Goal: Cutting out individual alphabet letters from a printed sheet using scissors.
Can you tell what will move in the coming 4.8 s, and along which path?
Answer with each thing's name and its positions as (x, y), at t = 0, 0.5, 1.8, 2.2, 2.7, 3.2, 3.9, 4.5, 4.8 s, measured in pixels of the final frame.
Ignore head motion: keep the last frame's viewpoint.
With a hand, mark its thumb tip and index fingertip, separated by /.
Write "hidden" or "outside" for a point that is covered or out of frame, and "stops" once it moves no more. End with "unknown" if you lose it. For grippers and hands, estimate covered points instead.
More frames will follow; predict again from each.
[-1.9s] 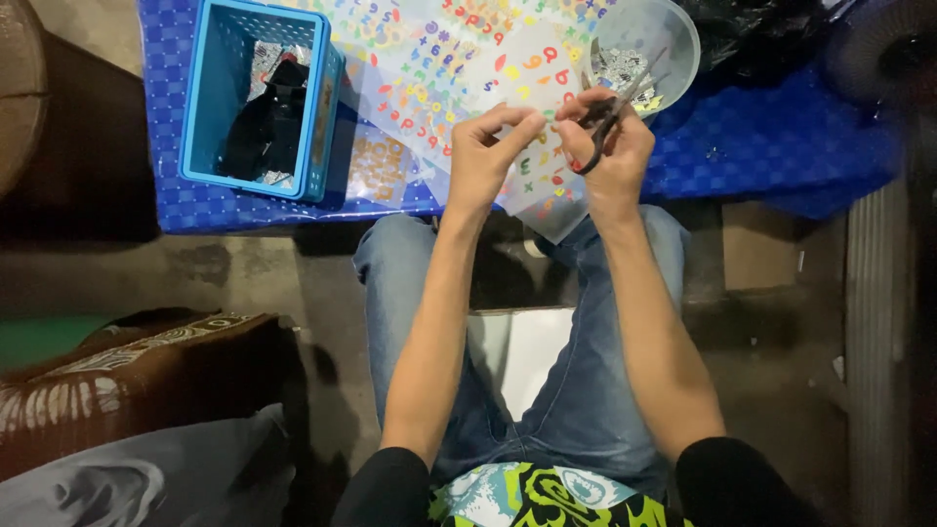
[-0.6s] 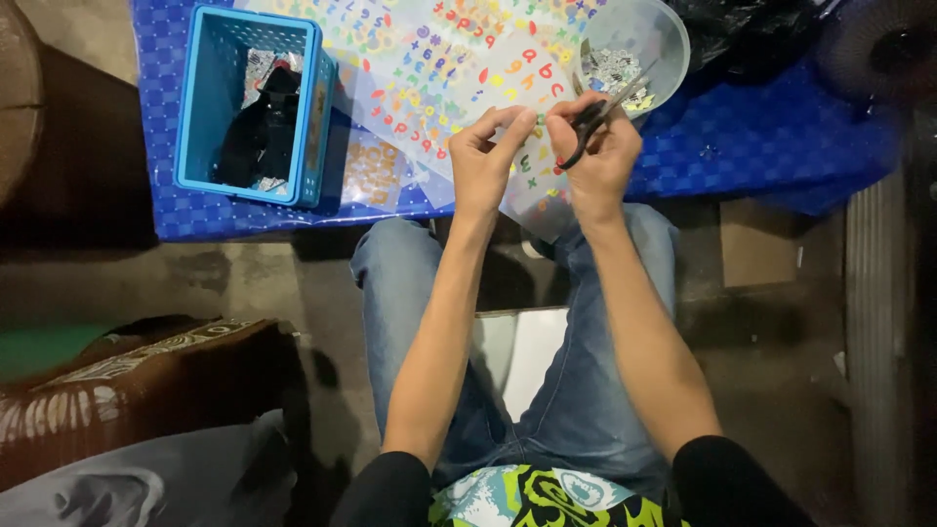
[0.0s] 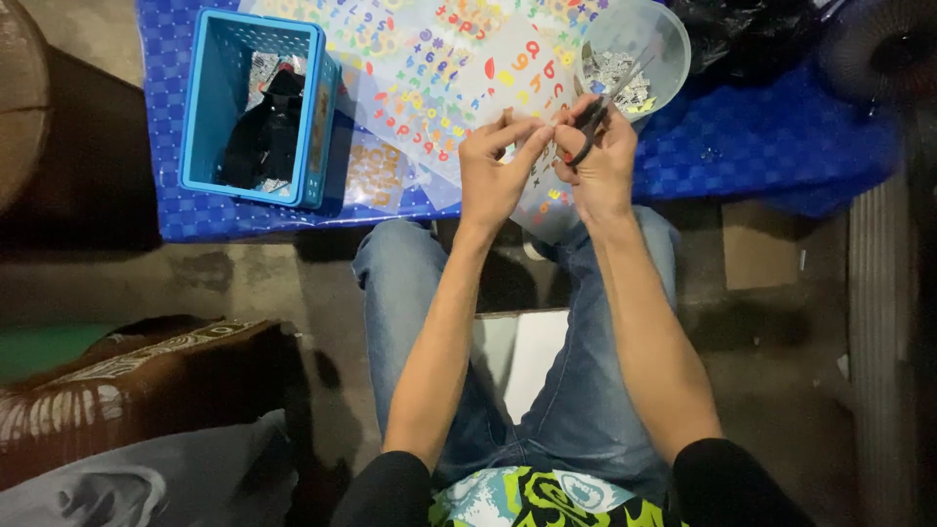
black-handled scissors: (602, 110) (609, 117) (609, 111) (604, 107) (591, 117) (602, 114) (553, 150) stops
small green letter cutout: (555, 124) (534, 123) (543, 128) (544, 128) (550, 137) (547, 134) (532, 112) (541, 118) (543, 121)
left hand: (547, 130)/(549, 129) (524, 119)/(527, 127) (532, 125)/(535, 132) (535, 126)/(536, 127) (542, 124)/(550, 137) (538, 125)/(539, 130) (527, 109)/(530, 107) (539, 115)/(539, 116) (539, 116)/(540, 117)
right hand: (555, 127)/(574, 119) (554, 121)/(570, 114) (554, 126)/(571, 120) (547, 129)/(567, 118) (550, 145)/(563, 127) (552, 118)/(571, 117) (510, 179)/(535, 178) (518, 174)/(538, 180) (517, 182)/(537, 187)

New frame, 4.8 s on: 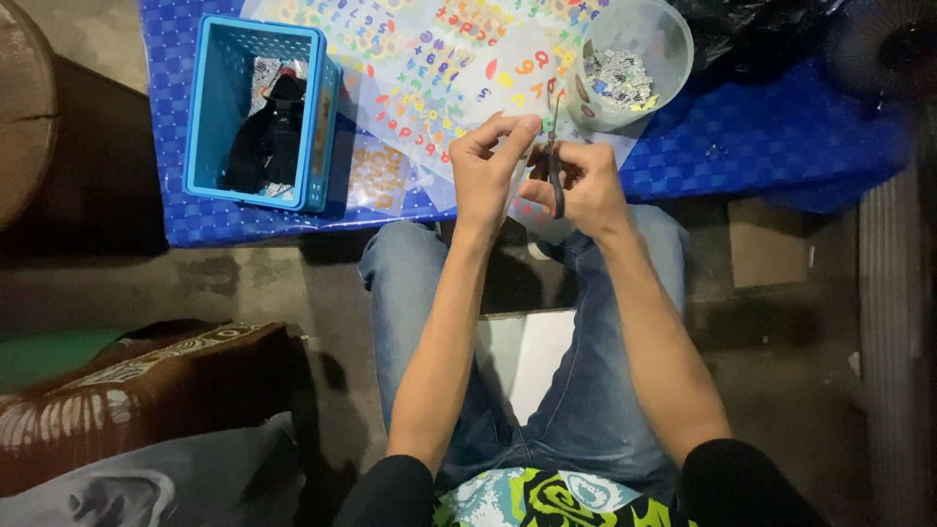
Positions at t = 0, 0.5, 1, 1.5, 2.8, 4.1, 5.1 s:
small translucent alphabet sheet: (523, 105) (529, 105) (534, 105) (531, 105) (527, 116) (524, 118) (528, 134)
small green letter cutout: (542, 122) (553, 126) (562, 126) (560, 125) (552, 133) (547, 124) (536, 140)
left hand: (538, 116)/(539, 118) (547, 119)/(547, 121) (556, 125)/(553, 128) (552, 122)/(552, 126) (543, 127)/(539, 140) (546, 126)/(544, 118) (531, 138)/(531, 149)
right hand: (517, 183)/(538, 187) (521, 179)/(544, 186) (523, 170)/(551, 182) (526, 172)/(555, 181) (523, 194)/(549, 195) (524, 186)/(547, 184) (527, 208)/(553, 210)

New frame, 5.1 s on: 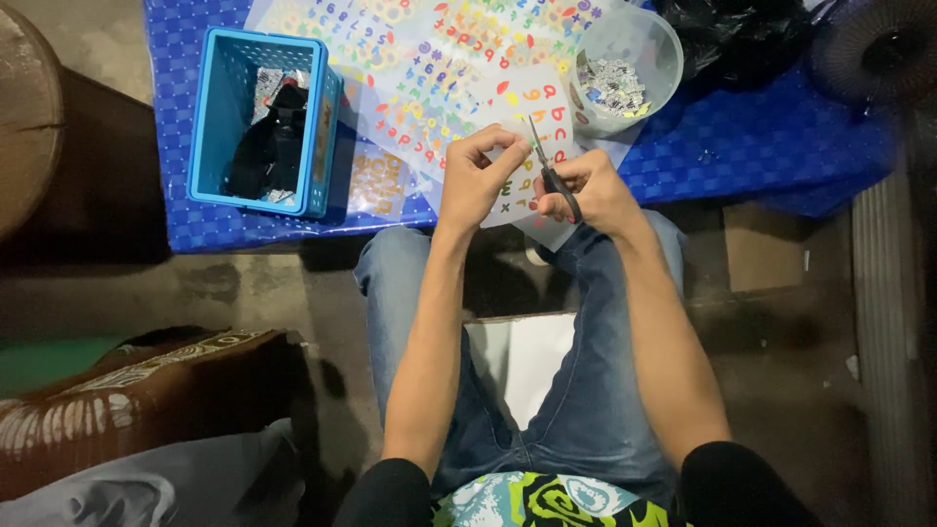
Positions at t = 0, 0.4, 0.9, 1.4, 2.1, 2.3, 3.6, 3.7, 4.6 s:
small translucent alphabet sheet: (524, 139) (518, 135) (526, 139) (518, 155) (516, 146) (519, 140) (514, 158) stops
left hand: (527, 142)/(527, 153) (525, 134)/(528, 140) (527, 134)/(530, 142) (526, 144)/(526, 152) (527, 124)/(525, 124) (527, 131)/(526, 130) (528, 146)/(526, 155) stops

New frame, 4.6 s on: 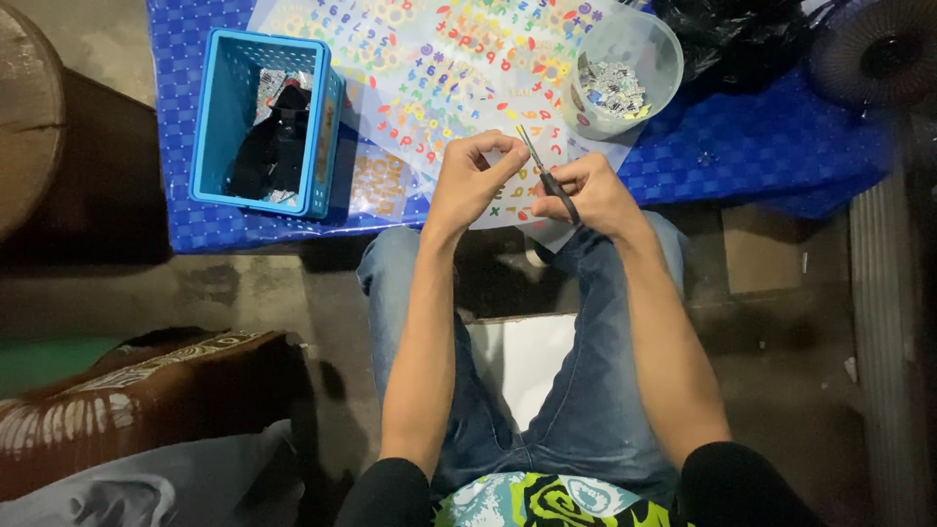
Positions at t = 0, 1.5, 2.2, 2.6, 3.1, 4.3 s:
black-handled scissors: (545, 176) (546, 132) (691, 63) (684, 66) (582, 94) (606, 87)
small translucent alphabet sheet: (512, 158) (507, 166) (523, 152) (517, 122) (496, 103) (495, 101)
left hand: (527, 148)/(528, 155) (519, 156)/(518, 152) (504, 134)/(508, 134) (499, 121)/(434, 68) (479, 105)/(433, 80) (508, 109)/(500, 109)
right hand: (523, 209)/(552, 213) (510, 152)/(519, 121) (663, 59)/(677, 55) (663, 60)/(679, 59) (537, 116)/(557, 83) (567, 86)/(609, 44)

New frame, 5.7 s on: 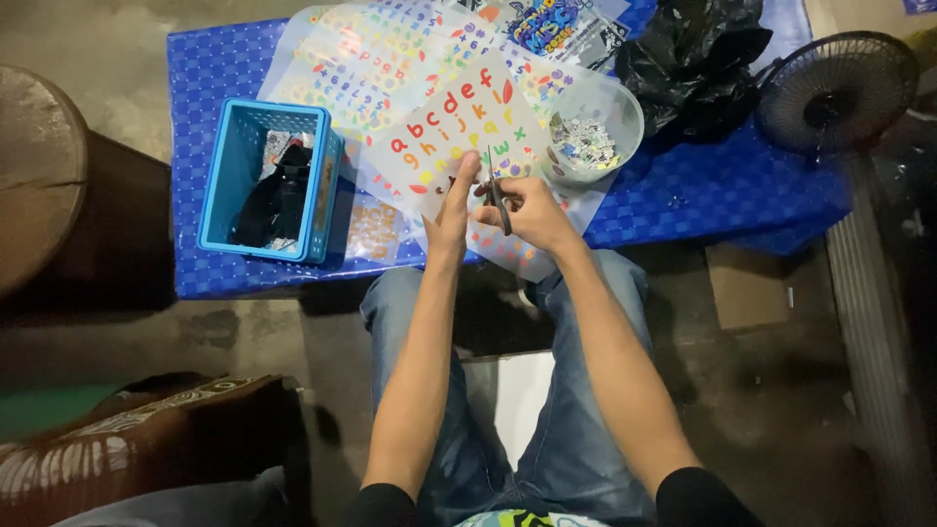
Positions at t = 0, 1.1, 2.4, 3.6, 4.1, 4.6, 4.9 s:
black-handled scissors: (495, 192) (496, 189) (497, 187) (500, 185) (515, 194) (531, 213) (532, 217)
small translucent alphabet sheet: (457, 139) (457, 139) (451, 142) (459, 142) (475, 147) (500, 167) (505, 170)
left hand: (481, 155)/(465, 147) (492, 131)/(470, 164) (482, 153)/(472, 156) (487, 162)/(478, 150) (492, 175)/(484, 156) (505, 193)/(496, 193) (513, 195)/(495, 198)
right hand: (468, 211)/(488, 212) (472, 214)/(493, 223) (471, 209)/(495, 226) (473, 207)/(495, 226) (501, 225)/(524, 229) (521, 247)/(550, 245) (522, 249)/(554, 249)

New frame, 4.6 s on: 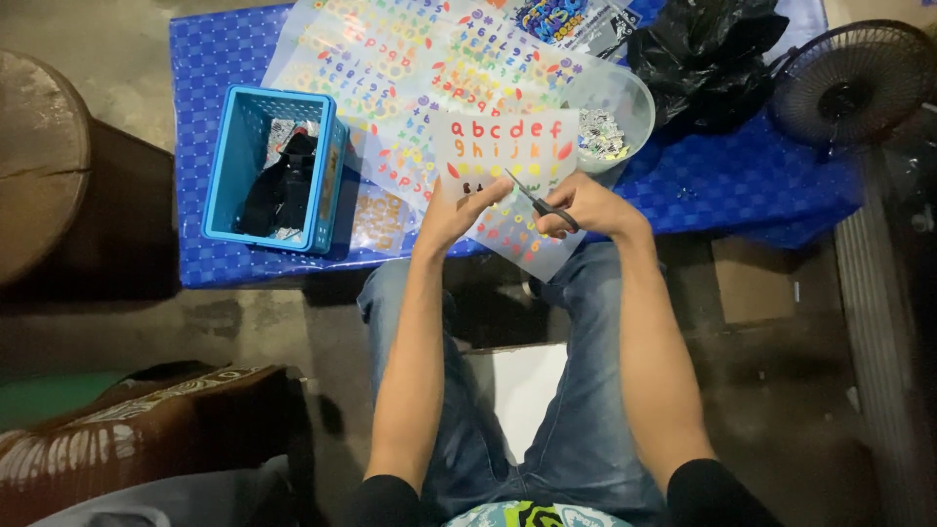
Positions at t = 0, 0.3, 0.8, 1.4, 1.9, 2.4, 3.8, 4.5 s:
small translucent alphabet sheet: (507, 157) (511, 159) (510, 143) (522, 151) (529, 152) (525, 151) (535, 140) (538, 148)
left hand: (511, 183)/(502, 183) (520, 185)/(501, 188) (503, 160)/(506, 166) (509, 169)/(511, 177) stops
right hand: (527, 238)/(556, 236) (528, 240)/(560, 240) (510, 217)/(534, 217) (512, 230)/(534, 231) (511, 232)/(537, 233) (511, 223)/(531, 222) (509, 216)/(533, 223) (512, 226)/(539, 231)

